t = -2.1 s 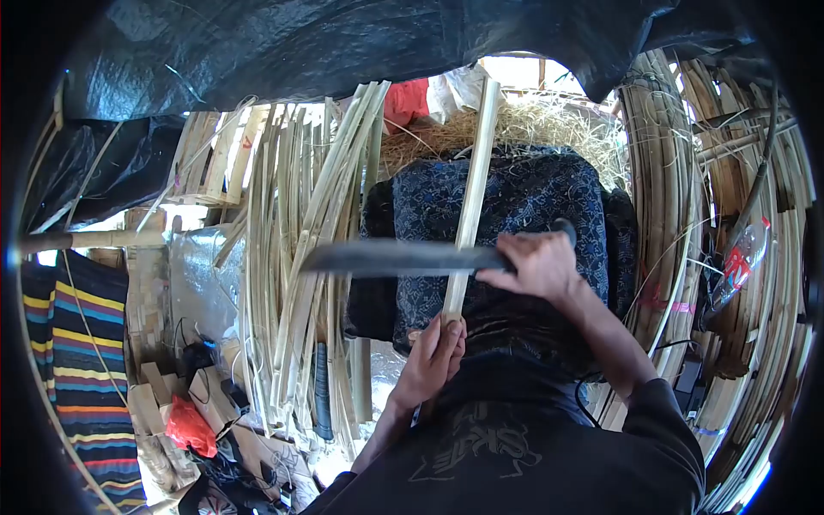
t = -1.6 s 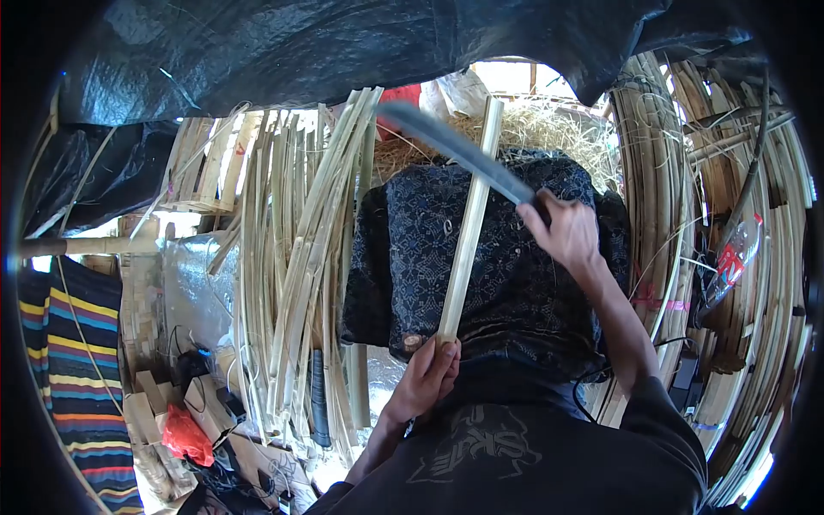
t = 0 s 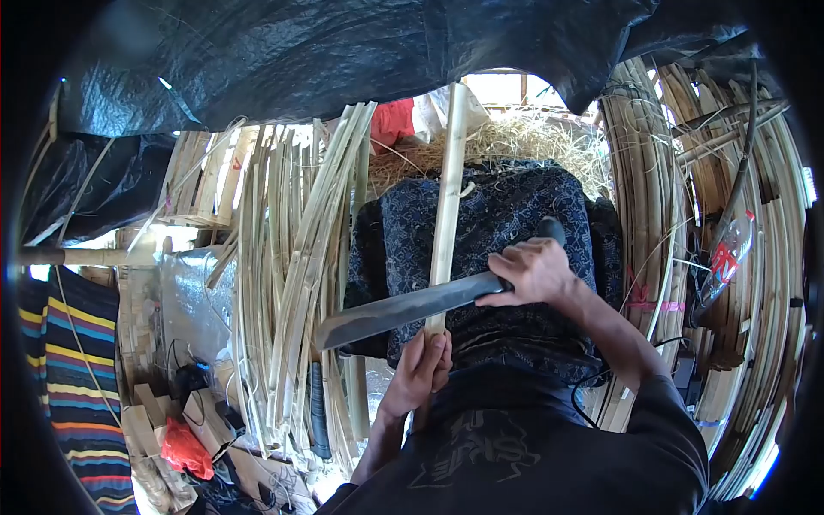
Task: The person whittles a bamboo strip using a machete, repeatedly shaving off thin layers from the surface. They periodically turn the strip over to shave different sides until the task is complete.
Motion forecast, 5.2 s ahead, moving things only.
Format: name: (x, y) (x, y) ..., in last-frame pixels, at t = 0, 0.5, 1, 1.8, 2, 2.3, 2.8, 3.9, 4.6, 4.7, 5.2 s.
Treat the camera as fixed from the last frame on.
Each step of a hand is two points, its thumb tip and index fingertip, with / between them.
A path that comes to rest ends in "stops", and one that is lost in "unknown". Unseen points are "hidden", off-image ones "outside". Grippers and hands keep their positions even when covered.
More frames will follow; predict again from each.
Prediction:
long steel machete: (442, 297) (449, 237) (492, 138) (500, 162) (399, 295) (411, 320) (530, 120) (442, 240) (423, 264) (410, 306) (519, 147)
pale bamboo strip: (443, 255) (450, 266) (452, 298) (441, 242) (454, 245) (453, 253) (433, 272) (446, 259) (459, 257) (453, 260) (439, 274)
left hand: (440, 340)/(448, 356) (443, 387)/(451, 366) (446, 381)/(446, 370) (438, 327)/(449, 340) (451, 323)/(458, 333) (450, 330)/(456, 337) (435, 346)/(446, 357) (447, 343)/(454, 332) (455, 320)/(466, 331) (453, 335)/(459, 326) (446, 344)/(448, 341)
right hand: (481, 289)/(508, 258) (501, 249)/(526, 227) (524, 190)/(545, 185) (530, 238)/(529, 252) (468, 319)/(492, 295) (457, 333)/(488, 299) (555, 179)/(561, 189) (496, 252)/(520, 239) (479, 293)/(508, 271) (456, 316)/(486, 288) (539, 197)/(546, 213)

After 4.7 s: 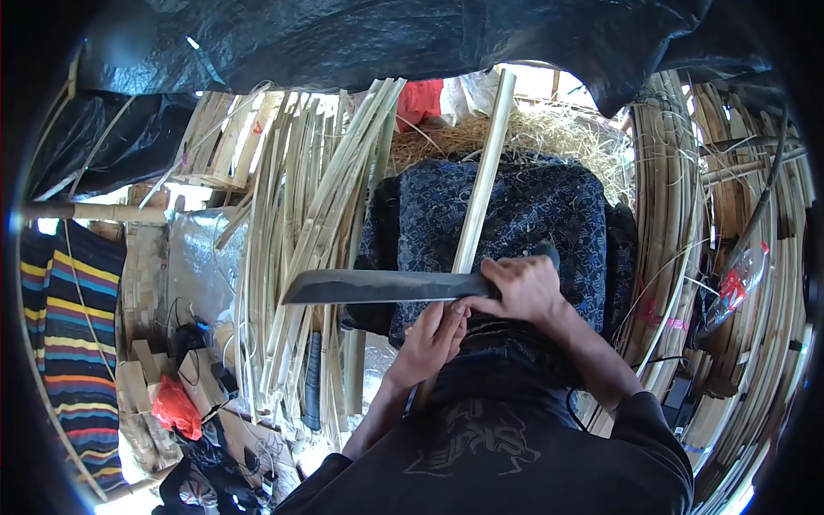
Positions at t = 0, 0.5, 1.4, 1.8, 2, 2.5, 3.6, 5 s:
long steel machete: (418, 286) (547, 140) (601, 122) (436, 272) (465, 222) (622, 143) (562, 183) (609, 160)
pale bamboo strip: (467, 245) (452, 257) (450, 269) (497, 235) (484, 250) (456, 244) (434, 234) (71, 111)
left hand: (458, 320)/(465, 312) (449, 328)/(452, 326) (437, 343)/(441, 337) (474, 308)/(479, 308) (467, 319)/(476, 326) (443, 306)/(457, 323) (424, 271)/(449, 267) unknown
right hand: (463, 301)/(497, 277) (561, 193)/(566, 210) (606, 161)/(597, 200) (482, 301)/(516, 281) (514, 248)/(542, 234) (626, 189)/(614, 219) (582, 228)/(592, 232) (586, 227)/(582, 235)

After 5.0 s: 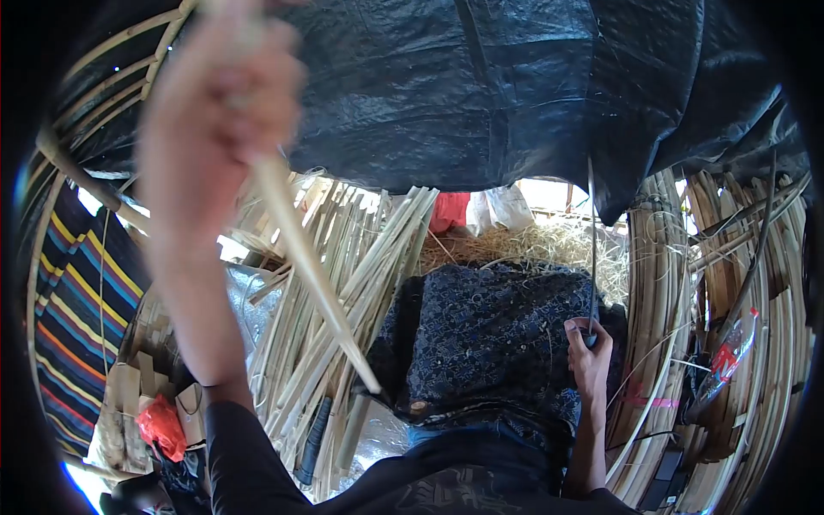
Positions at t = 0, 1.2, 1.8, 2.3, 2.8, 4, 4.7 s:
long steel machete: (594, 264) (540, 272) (551, 281) (567, 267) (552, 230) (452, 369) (511, 313)
pale bamboo strip: (264, 167) (229, 323) (424, 305) (486, 332) (501, 305) (518, 311) (528, 306)
left hand: (218, 20)/(295, 4) (162, 344)/(175, 342) (383, 310)/(421, 278) (459, 347)/(477, 328) (416, 400)/(415, 385) (440, 422)/(441, 433) (458, 419)/(456, 432)
right hand: (572, 320)/(570, 328) (539, 335)/(548, 324) (527, 331)/(526, 317) (525, 300)/(520, 295) (514, 282)/(509, 273) (482, 397)/(517, 385) (531, 359)/(567, 352)

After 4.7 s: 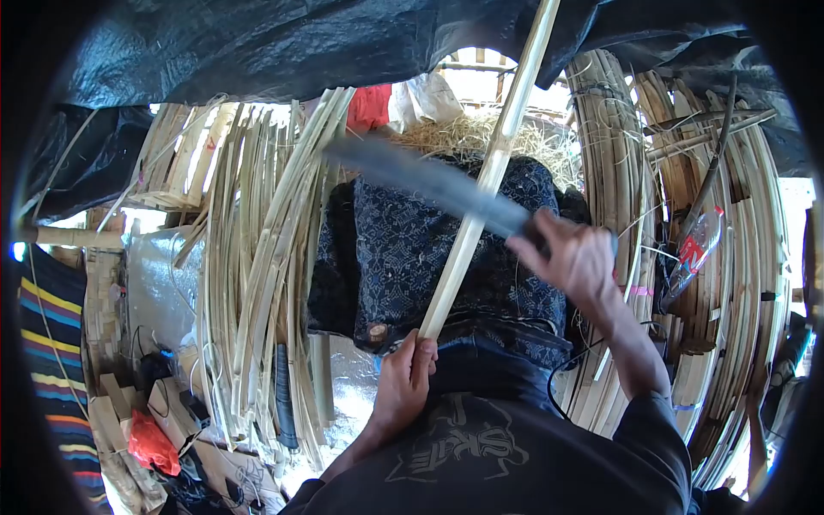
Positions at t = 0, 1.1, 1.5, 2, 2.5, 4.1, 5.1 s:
long steel machete: (470, 200) (459, 201) (453, 223) (450, 308) (472, 233) (481, 189) (457, 189)
pale bamboo strip: (487, 191) (478, 186) (481, 183) (485, 182) (482, 181) (524, 58) (493, 148)
left hand: (432, 339)/(432, 353) (433, 328)/(435, 345) (434, 325)/(436, 343) (435, 330)/(437, 347) (429, 332)/(431, 349) (440, 254)/(452, 269) (440, 278)/(448, 293)
right hand: (504, 252)/(543, 241) (505, 259)/(542, 248) (500, 277)/(533, 259) (490, 306)/(527, 281) (517, 252)/(551, 230) (512, 257)/(540, 224) (499, 262)/(513, 259)

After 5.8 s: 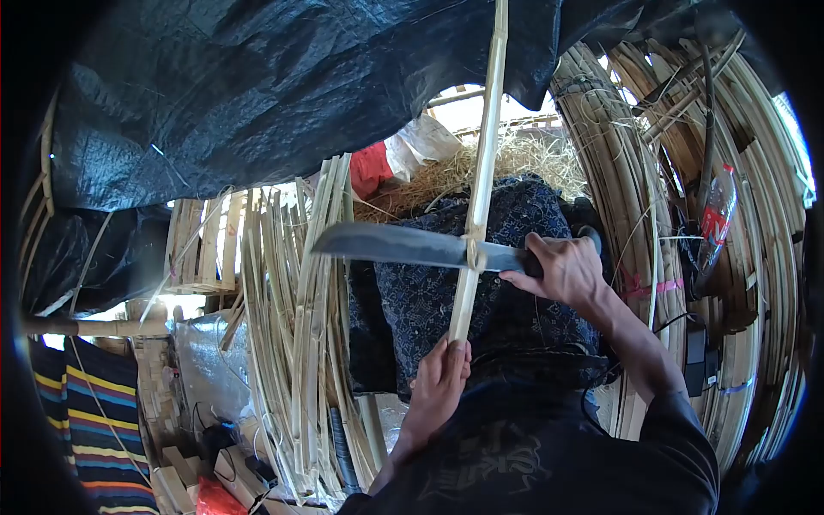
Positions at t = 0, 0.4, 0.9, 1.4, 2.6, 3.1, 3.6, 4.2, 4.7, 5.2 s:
long steel machete: (453, 252) (455, 258) (436, 329) (448, 322) (463, 206) (466, 245) (460, 276) (467, 184) (468, 179) (523, 120)
pale bamboo strip: (482, 193) (485, 196) (479, 201) (484, 199) (483, 197) (466, 202) (453, 208) (445, 223) (443, 228) (448, 213)
left hand: (455, 342)/(466, 354) (465, 341)/(473, 362) (462, 339)/(469, 357) (466, 352)/(472, 365) (465, 346)/(473, 361) (444, 356)/(452, 375) (437, 364)/(443, 382) (427, 375)/(433, 396) (426, 381)/(430, 398) (418, 397)/(423, 409)
right hand: (501, 283)/(540, 262) (504, 290)/(533, 274) (483, 342)/(513, 313) (492, 316)/(525, 284) (503, 250)/(539, 237) (509, 267)/(538, 246) (503, 282)/(529, 260) (512, 217)/(541, 212) (506, 216)/(533, 216) (541, 174)/(557, 188)

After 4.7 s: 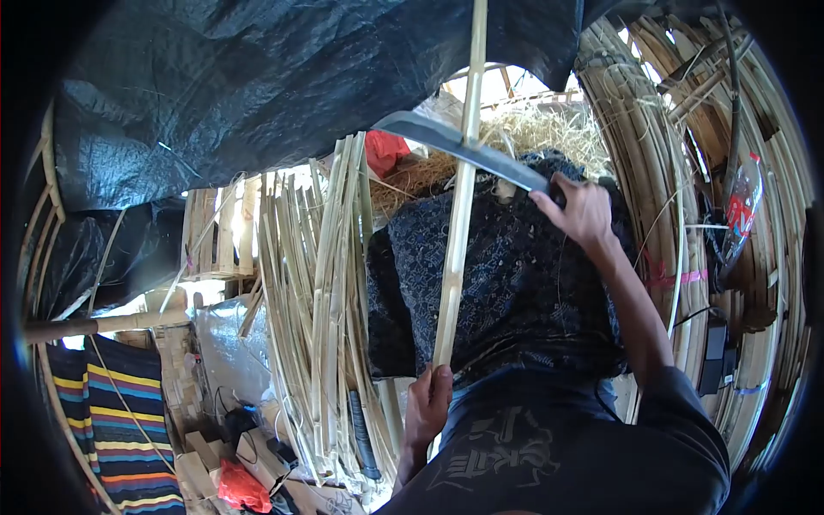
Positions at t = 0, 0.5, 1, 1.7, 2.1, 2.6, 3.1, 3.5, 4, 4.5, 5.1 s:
long steel machete: (487, 158) (543, 96) (455, 206) (466, 197) (463, 258) (468, 236) (463, 222) (476, 234) (490, 157) (490, 146) (497, 138)
pale bamboo strip: (461, 210) (467, 193) (469, 191) (482, 183) (475, 186) (472, 192) (458, 192) (471, 192) stops
left hand: (443, 368)/(448, 385) (436, 384)/(441, 395) (435, 380)/(436, 378) (437, 381)/(434, 375) (430, 376)/(426, 383) (428, 381)/(425, 384) (433, 383)/(432, 377) (435, 384)/(432, 381) (435, 399)/(431, 401) (434, 408)/(430, 412) (433, 412)/(432, 415)
right hand: (527, 199)/(555, 198) (564, 154)/(580, 168) (514, 217)/(542, 198) (519, 229)/(549, 208) (511, 264)/(546, 233) (519, 245)/(548, 218) (514, 227)/(546, 209) (523, 249)/(551, 219) (540, 197)/(567, 183) (553, 194)/(565, 192) (547, 183)/(575, 164)

